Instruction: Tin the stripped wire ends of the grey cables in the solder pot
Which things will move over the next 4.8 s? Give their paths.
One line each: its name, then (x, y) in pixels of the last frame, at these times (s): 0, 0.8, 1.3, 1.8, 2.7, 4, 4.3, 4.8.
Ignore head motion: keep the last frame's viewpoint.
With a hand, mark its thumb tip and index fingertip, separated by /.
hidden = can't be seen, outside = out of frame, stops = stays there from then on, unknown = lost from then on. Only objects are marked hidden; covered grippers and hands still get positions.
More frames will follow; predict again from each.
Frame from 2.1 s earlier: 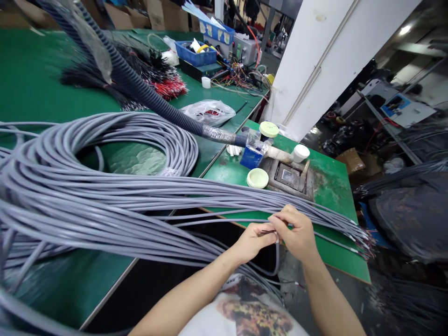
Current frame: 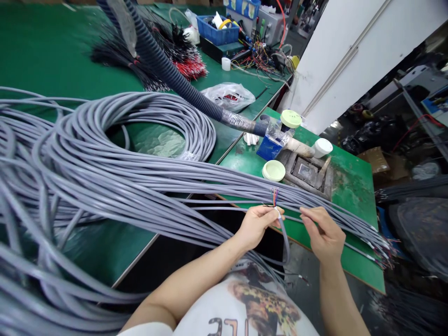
grey cable with stripped ends: (286, 246) (346, 225) (317, 209) (309, 205) (322, 204) (297, 251) (297, 254) (299, 256)
left hand: (280, 212)/(283, 213) (288, 223)/(291, 219) (280, 220)/(286, 215) (280, 219)/(286, 215) (280, 219)/(286, 215) (288, 225)/(289, 227) (286, 226)/(287, 230) (285, 226)/(286, 232)
right hand: (303, 221)/(299, 213) (321, 175)/(313, 171) (295, 156)/(291, 158) (288, 154)/(284, 158) (329, 159)/(325, 162) (297, 256)/(288, 248) stops

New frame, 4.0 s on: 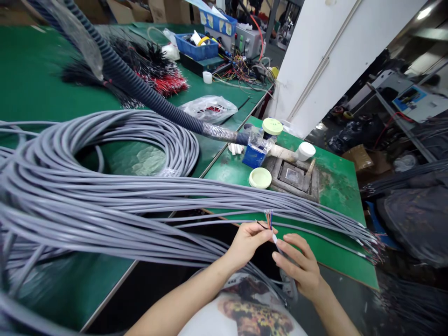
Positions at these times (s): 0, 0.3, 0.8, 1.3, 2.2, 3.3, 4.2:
grey cable with stripped ends: (283, 259) (283, 262) (284, 264) (282, 276) (288, 286) (279, 274) (279, 274)
grey cable with stripped ends: (301, 229) (301, 229) (301, 229) (301, 229) (301, 229) (291, 239) (300, 291)
left hand: (273, 233)/(275, 234) (272, 234)/(274, 238) (272, 234)/(274, 240) (275, 237)/(271, 246) (261, 228)/(262, 221) (223, 262)/(223, 246) unknown
right hand: (286, 264)/(275, 257) (287, 266)/(274, 259) (287, 267)/(276, 260) (288, 272)/(275, 265) (309, 298)/(304, 285) (351, 264)/(327, 253) (306, 289)/(298, 289)

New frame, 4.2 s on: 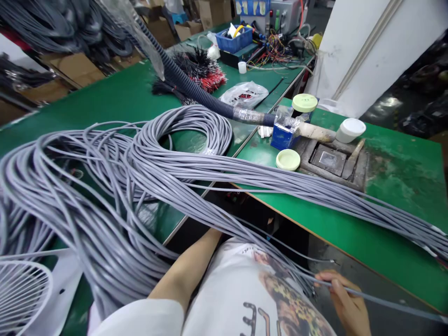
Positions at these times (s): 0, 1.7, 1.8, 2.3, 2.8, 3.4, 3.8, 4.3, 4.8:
grey cable with stripped ends: (329, 285) (338, 289) (337, 263) (322, 267) (316, 261) (321, 252) (318, 245) (322, 260) (333, 272)
right hand: (334, 282)/(323, 279) (350, 272)/(340, 260) (326, 268)/(317, 255) (314, 271)/(312, 280) (308, 248)/(306, 259) (316, 240)/(308, 250) (311, 236)/(305, 246) (313, 236)/(305, 234) (318, 239)/(315, 236)

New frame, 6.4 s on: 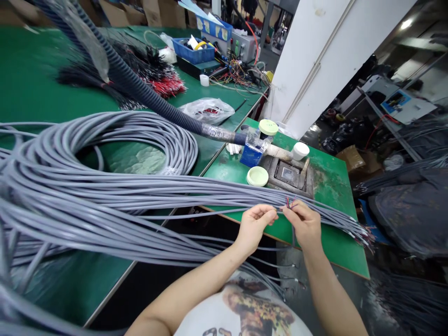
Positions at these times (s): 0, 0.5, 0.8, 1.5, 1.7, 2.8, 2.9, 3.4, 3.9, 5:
grey cable with stripped ends: (294, 239) (290, 226) (288, 222) (303, 218) (301, 221) (289, 224) (289, 224) (298, 218) (301, 221) (289, 238)
left hand: (275, 212)/(275, 213) (267, 219)/(271, 210) (266, 218)/(270, 209) (266, 218)/(271, 210) (266, 218)/(271, 209) (267, 218)/(270, 210) (267, 218)/(270, 210) (267, 218)/(270, 210) (266, 218)/(270, 210) (270, 220)/(271, 214)
right hand: (285, 209)/(284, 216) (266, 172)/(270, 181) (261, 172)/(264, 180) (294, 171)/(295, 178) (293, 173)/(295, 180) (262, 173)/(265, 181) (261, 174)/(264, 181) (281, 169)/(283, 176) (294, 174)/(295, 179) (283, 207)/(288, 219)

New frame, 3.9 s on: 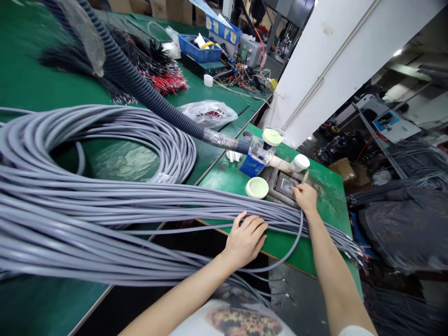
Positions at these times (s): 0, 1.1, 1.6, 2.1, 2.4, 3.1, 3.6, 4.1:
grey cable with stripped ends: (298, 237) (291, 263) (291, 288) (285, 281) (288, 286) (278, 289) (274, 296) (270, 295)
left hand: (265, 235)/(270, 226) (271, 240)/(271, 233) (280, 247)/(278, 241) (271, 238)/(271, 237) (276, 253)/(278, 241) (283, 267)/(285, 277) (278, 271)/(278, 283) (277, 279)/(275, 277)
right hand: (294, 187)/(294, 192) (286, 227)/(290, 240) (283, 245)/(288, 261) (279, 251)/(273, 250) (283, 251)/(277, 258) (274, 242)/(275, 258) (282, 258)/(275, 250) (294, 221)/(295, 234)

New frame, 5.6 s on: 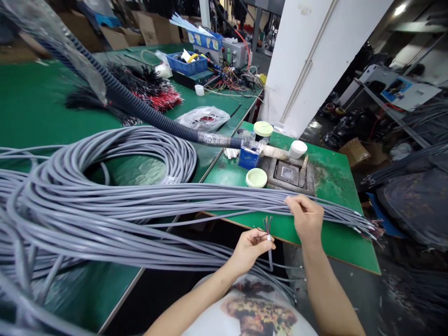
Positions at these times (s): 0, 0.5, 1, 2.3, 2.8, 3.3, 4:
grey cable with stripped ends: (270, 258) (272, 250) (272, 248) (290, 198) (282, 199) (299, 196) (297, 193)
left hand: (273, 241)/(269, 239) (273, 234)/(269, 234) (265, 224)/(267, 225) (267, 229)/(277, 223) (260, 221)/(266, 214) (256, 219)/(262, 212) (255, 218)/(261, 211)
right hand: (287, 199)/(285, 209) (260, 217)/(265, 222) (273, 217)/(269, 215) (273, 160)/(270, 162) (263, 162)/(261, 165) (299, 155)/(298, 158) (300, 160)/(299, 162)

